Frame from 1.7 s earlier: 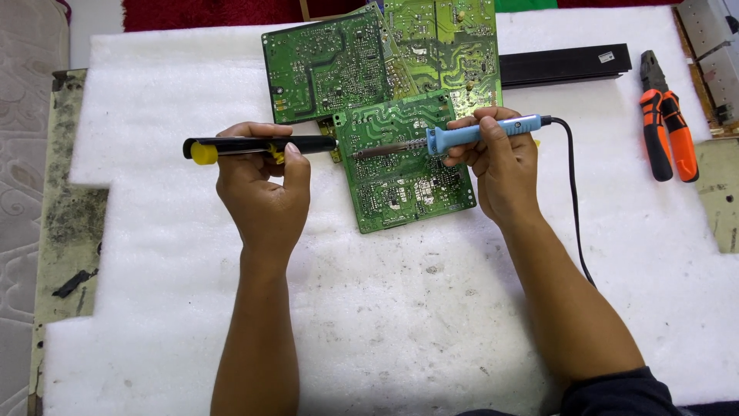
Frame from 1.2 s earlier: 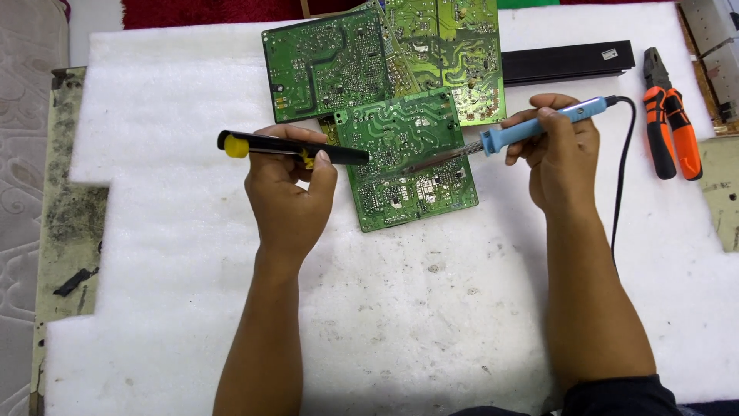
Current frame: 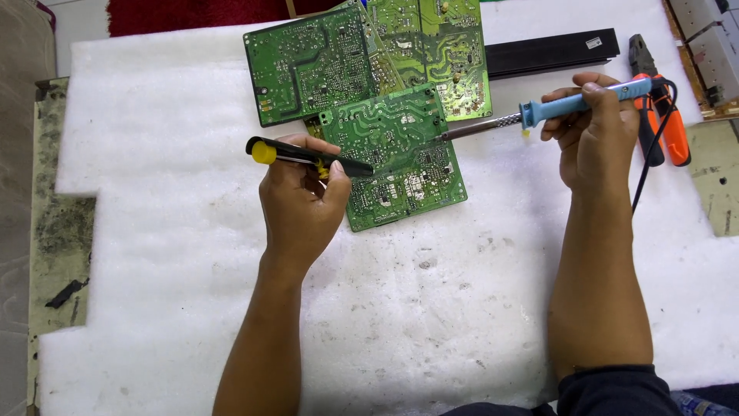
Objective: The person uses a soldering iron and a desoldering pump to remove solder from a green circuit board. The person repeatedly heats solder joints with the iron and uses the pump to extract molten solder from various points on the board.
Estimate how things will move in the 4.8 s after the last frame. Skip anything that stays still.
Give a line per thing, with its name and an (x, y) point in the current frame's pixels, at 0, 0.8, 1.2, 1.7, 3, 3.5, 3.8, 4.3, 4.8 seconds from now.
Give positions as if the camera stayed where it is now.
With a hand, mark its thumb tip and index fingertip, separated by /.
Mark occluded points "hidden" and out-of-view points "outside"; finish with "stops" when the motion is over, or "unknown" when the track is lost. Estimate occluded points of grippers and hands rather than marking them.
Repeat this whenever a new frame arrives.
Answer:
blue soldering iron: (547, 110) (508, 125) (505, 133) (489, 145) (472, 132) (441, 148) (447, 156) (503, 131) (520, 127)
black and yellow desoldering pump: (312, 157) (312, 156) (314, 157) (307, 154) (253, 144) (239, 140) (264, 141) (283, 142) (324, 154)
left hand: (335, 166)/(332, 156) (339, 169)/(323, 149) (342, 168)/(327, 150) (329, 163)/(314, 147) (265, 142)/(255, 135) (254, 137)/(240, 130) (282, 141)/(269, 133) (312, 150)/(296, 133) (350, 164)/(341, 146)
right hand: (589, 90)/(580, 82) (542, 96)/(532, 94) (536, 101)/(526, 99) (515, 112)/(502, 106) (506, 107)/(494, 105) (469, 117)/(457, 120) (465, 125)/(454, 124) (530, 98)/(520, 101) (552, 93)/(540, 94)

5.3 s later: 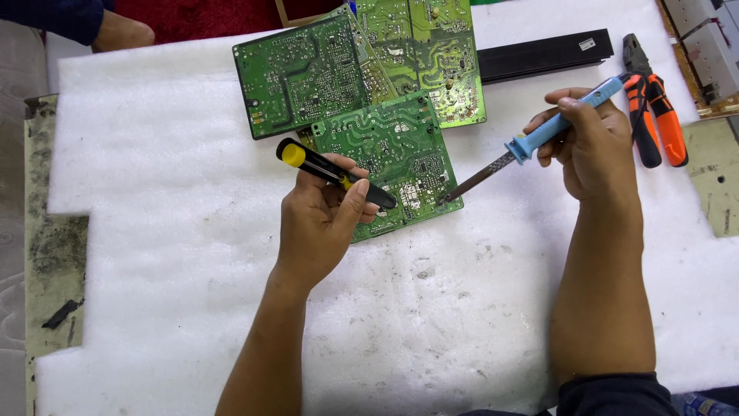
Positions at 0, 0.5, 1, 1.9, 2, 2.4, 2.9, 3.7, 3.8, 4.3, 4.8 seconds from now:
blue soldering iron: (536, 139) (528, 120) (532, 112) (502, 105) (500, 105) (483, 112) (518, 102) (511, 108) (507, 108) (478, 115) (479, 120)
black and yellow desoldering pump: (336, 174) (338, 175) (338, 178) (272, 160) (272, 161) (296, 167) (308, 176) (305, 176) (288, 177) (284, 165) (294, 165)
left hand: (364, 187)/(354, 170) (366, 188)/(356, 171) (366, 190)/(356, 174) (300, 162)/(287, 151) (300, 162)/(284, 149) (322, 172)/(306, 157) (333, 181)/(328, 167) (330, 179)/(321, 165) (316, 173)/(305, 161) (324, 169)/(299, 145) (327, 169)/(306, 146)
right hand: (565, 99)/(553, 101) (565, 95)/(555, 92) (574, 93)/(563, 90) (545, 94)/(534, 90) (544, 94)/(530, 90) (526, 97)/(515, 95) (565, 88)/(553, 88) (561, 93)/(545, 90) (559, 97)/(542, 92) (531, 102)/(514, 98) (528, 101)/(510, 100)

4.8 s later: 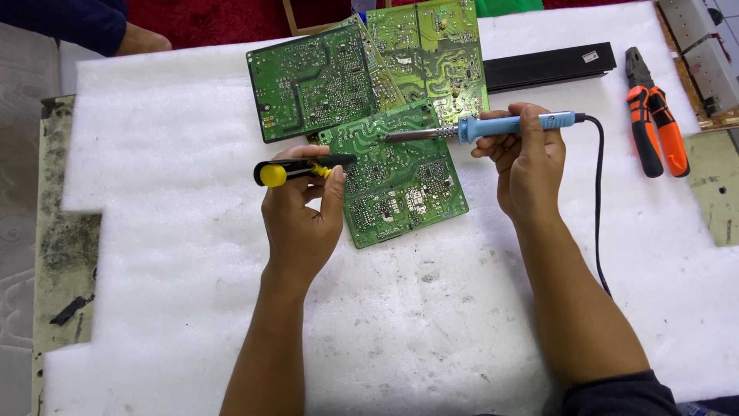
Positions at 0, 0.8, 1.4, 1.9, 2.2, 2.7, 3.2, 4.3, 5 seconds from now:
blue soldering iron: (484, 127) (472, 129) (477, 127) (471, 132) (471, 128) (445, 141) (451, 139) (446, 136) (479, 145)
black and yellow desoldering pump: (305, 168) (305, 170) (292, 167) (294, 168) (295, 168) (259, 164) (260, 164) (254, 165) (289, 168)
left hand: (336, 172)/(317, 149) (337, 172)/(319, 152) (326, 167)/(305, 148) (327, 168)/(307, 150) (329, 169)/(307, 150) (293, 162)/(271, 151) (292, 162)/(271, 151) (287, 158)/(264, 148) (318, 170)/(299, 155)
right hand: (532, 110)/(514, 108) (519, 111)/(501, 112) (527, 108)/(508, 109) (519, 108)/(499, 110) (518, 109)/(499, 111) (490, 121)/(471, 123) (497, 119)/(477, 120) (495, 119)/(474, 120) (519, 112)/(503, 112)

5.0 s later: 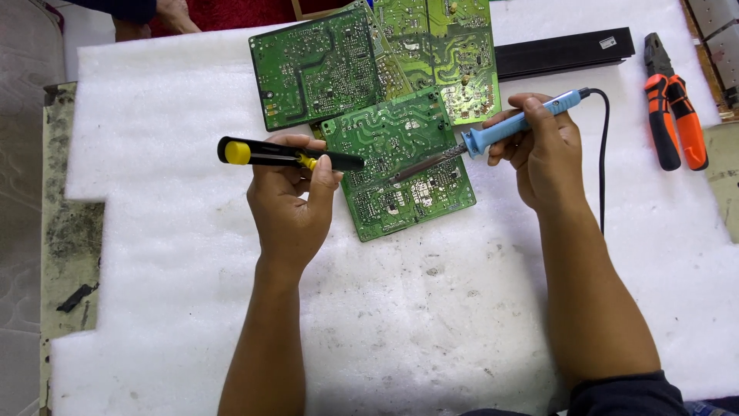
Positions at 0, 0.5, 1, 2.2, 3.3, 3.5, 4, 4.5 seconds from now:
blue soldering iron: (490, 135) (532, 117) (536, 119) (525, 151) (541, 116) (540, 118) (547, 115) (532, 111)
black and yellow desoldering pump: (292, 157) (330, 165) (343, 174) (358, 182) (345, 171) stops
left hand: (322, 159)/(303, 143) (361, 167)/(354, 157) (372, 179)/(366, 168) (387, 185)/(371, 167) (374, 177)/(366, 166) stops
right hand: (532, 101)/(516, 101) (574, 94)/(561, 92) (581, 92)/(564, 91) (560, 140)/(560, 119) (589, 93)/(576, 84) (589, 93)/(575, 85) (595, 92)/(582, 85) (578, 90)/(563, 88)

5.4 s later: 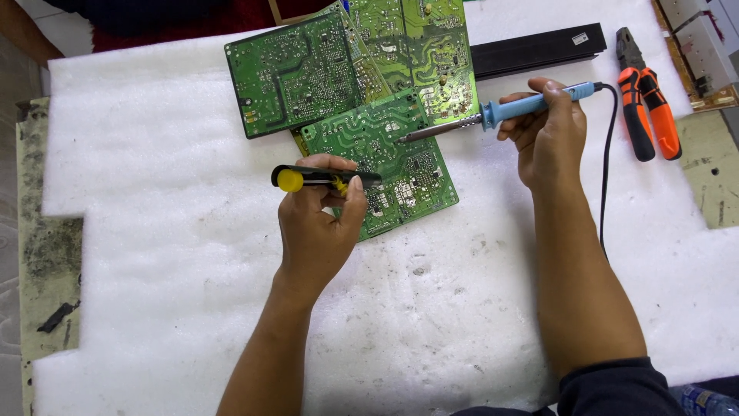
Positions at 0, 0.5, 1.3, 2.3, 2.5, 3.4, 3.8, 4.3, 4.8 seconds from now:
blue soldering iron: (506, 111) (501, 115) (507, 106) (477, 115) (467, 116) (431, 134) (426, 137) (422, 133) (448, 129)
black and yellow desoldering pump: (327, 178) (328, 178) (282, 167) (274, 167) (241, 163) (214, 160) (210, 161) (217, 161) (224, 161)
left hand: (354, 182)/(341, 168) (355, 182)/(343, 168) (310, 168)/(297, 156) (307, 163)/(291, 151) (272, 159)/(256, 150) (247, 154)/(226, 145) (244, 156)/(222, 147) (250, 155)/(227, 146) (261, 157)/(235, 146)
right hand: (549, 86)/(534, 83) (542, 87)/(526, 85) (552, 84)/(536, 81) (520, 92)/(507, 90) (511, 96)/(495, 96) (478, 112)/(461, 111) (473, 115)/(454, 114) (468, 119)/(451, 114) (501, 104)/(481, 101)

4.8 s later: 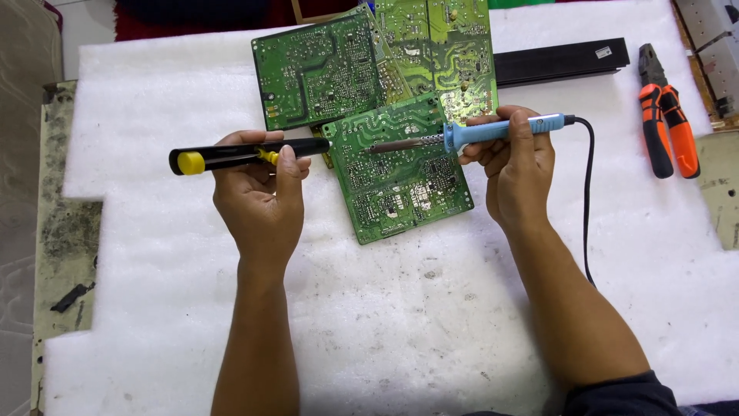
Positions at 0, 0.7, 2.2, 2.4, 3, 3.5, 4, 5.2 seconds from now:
blue soldering iron: (469, 135) (497, 117) (544, 111) (552, 109) (550, 109) (547, 109) (558, 107) (499, 109)
black and yellow desoldering pump: (251, 154) (283, 156) (315, 163) (314, 164) (318, 171) (329, 176) (317, 184) (321, 180)
left hand: (286, 152)/(262, 139) (313, 153)/(295, 140) (346, 171)/(333, 157) (346, 171)/(331, 158) (340, 169)/(329, 163) (357, 192)/(329, 172) (349, 182)/(328, 170) (346, 186)/(323, 160)
right hand: (524, 114)/(504, 109) (550, 108)/(533, 103) (604, 91)/(578, 92) (613, 88)/(588, 89) (611, 88)/(585, 90) (608, 90)/(583, 91) (623, 88)/(594, 89) (557, 95)/(535, 92)

